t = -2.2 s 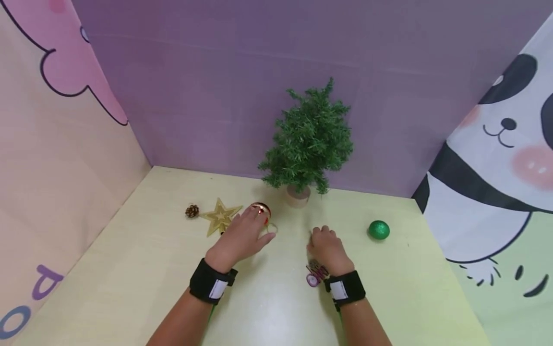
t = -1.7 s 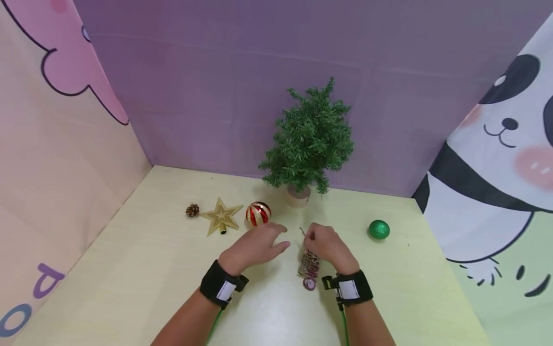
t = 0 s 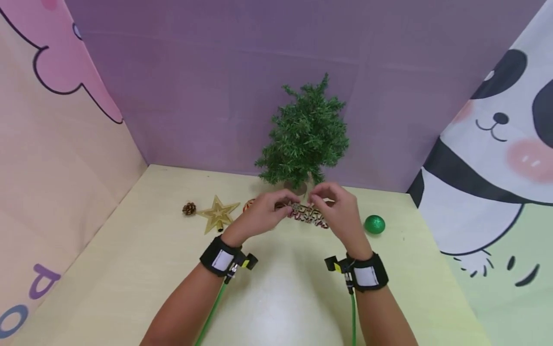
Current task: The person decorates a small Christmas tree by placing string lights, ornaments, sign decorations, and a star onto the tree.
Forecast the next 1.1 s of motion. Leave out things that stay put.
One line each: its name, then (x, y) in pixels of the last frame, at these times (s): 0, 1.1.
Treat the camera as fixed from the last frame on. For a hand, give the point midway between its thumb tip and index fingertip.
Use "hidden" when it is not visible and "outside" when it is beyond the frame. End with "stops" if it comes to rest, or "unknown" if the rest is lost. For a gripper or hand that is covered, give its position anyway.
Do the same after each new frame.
Merry Christmas sign ornament: (308, 214) (314, 178)
left hand: (298, 206) (311, 151)
right hand: (313, 194) (322, 154)

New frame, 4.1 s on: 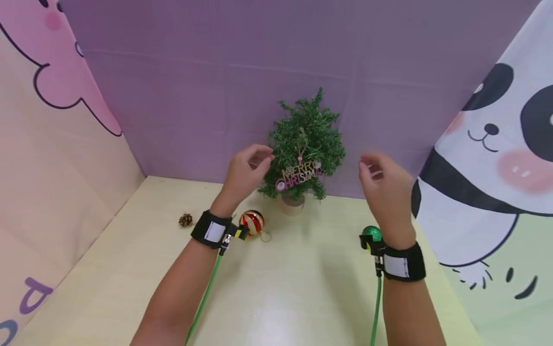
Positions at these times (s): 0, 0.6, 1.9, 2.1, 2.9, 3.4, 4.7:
green glitter ball ornament: (372, 235) (372, 235) (346, 215) (334, 218) (302, 236) (297, 239) (346, 187)
left hand: (273, 156) (273, 196) (306, 229) (308, 220) (299, 213) (305, 217) (355, 161)
right hand: (363, 161) (402, 200) (340, 213) (327, 216) (298, 235) (303, 219) (351, 164)

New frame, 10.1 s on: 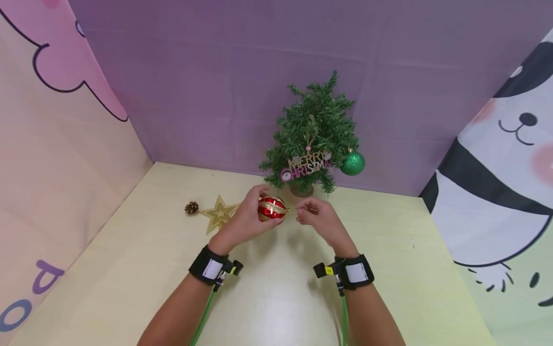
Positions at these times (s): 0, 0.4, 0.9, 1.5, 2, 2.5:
red and gold striped ball ornament: (271, 209) (276, 218) (284, 231) (253, 214) (248, 160) (260, 142)
left hand: (277, 205) (284, 215) (289, 213) (264, 183) (263, 126) (277, 114)
right hand: (297, 209) (299, 204) (285, 203) (267, 176) (267, 129) (283, 115)

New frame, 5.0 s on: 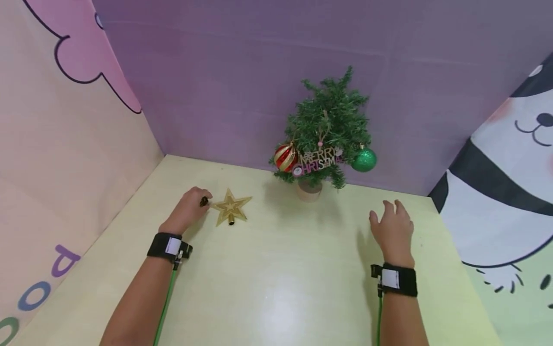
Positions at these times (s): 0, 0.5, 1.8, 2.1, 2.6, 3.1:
small pine cone ornament: (204, 201) (206, 197) (298, 223) (306, 233) (309, 223) (336, 158)
left hand: (212, 202) (216, 199) (309, 221) (312, 223) (313, 208) (340, 144)
right hand: (381, 207) (371, 212) (310, 213) (308, 214) (317, 206) (346, 142)

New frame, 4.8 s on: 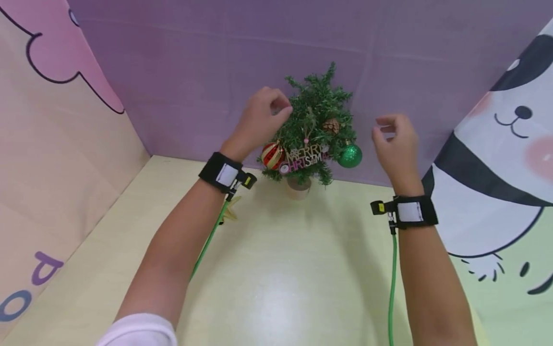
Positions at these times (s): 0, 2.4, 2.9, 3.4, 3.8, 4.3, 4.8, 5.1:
gold star tree topper: (228, 210) (228, 210) (228, 210) (228, 210) (228, 210) (235, 199) (227, 203) (225, 182)
left hand: (292, 110) (296, 176) unknown
right hand: (377, 122) (304, 183) (305, 183) (306, 187) (324, 187) (345, 177) (365, 174) (390, 160)

